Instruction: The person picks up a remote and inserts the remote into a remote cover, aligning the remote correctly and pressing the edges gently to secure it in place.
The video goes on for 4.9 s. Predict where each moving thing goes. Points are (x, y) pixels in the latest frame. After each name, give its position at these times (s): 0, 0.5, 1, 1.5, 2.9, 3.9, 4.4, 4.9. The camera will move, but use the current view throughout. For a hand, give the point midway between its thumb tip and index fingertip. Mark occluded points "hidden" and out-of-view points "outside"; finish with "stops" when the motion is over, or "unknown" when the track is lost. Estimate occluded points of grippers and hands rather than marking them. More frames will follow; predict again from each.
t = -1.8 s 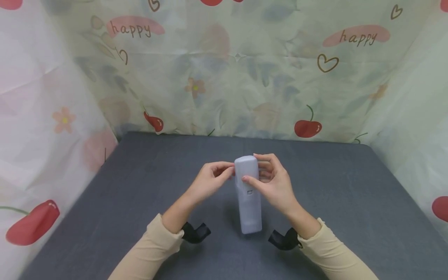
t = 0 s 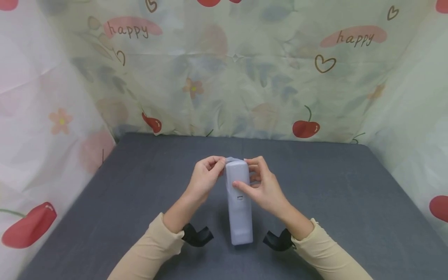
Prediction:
white remote in a clear cover: (239, 202) (240, 203) (240, 200) (243, 194) (239, 192) (240, 187) stops
left hand: (227, 161) (228, 163) (230, 163) (233, 164) (235, 170) (240, 173) stops
right hand: (239, 173) (241, 175) (242, 171) (245, 165) (242, 165) (253, 155) (253, 155) (250, 160)

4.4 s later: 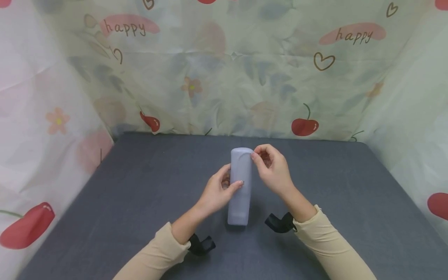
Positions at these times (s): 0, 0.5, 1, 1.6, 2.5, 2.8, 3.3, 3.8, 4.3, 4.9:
white remote in a clear cover: (239, 187) (240, 187) (243, 187) (242, 188) (242, 176) (242, 165) (242, 167) (243, 159) (241, 162) (239, 177)
left hand: (240, 171) (240, 171) (240, 169) (239, 167) (237, 167) (233, 169) (237, 175) (238, 174) (236, 177) (234, 187)
right hand: (252, 154) (248, 158) (252, 158) (248, 157) (256, 155) (255, 163) (249, 181) (252, 173) (247, 180) (246, 189)

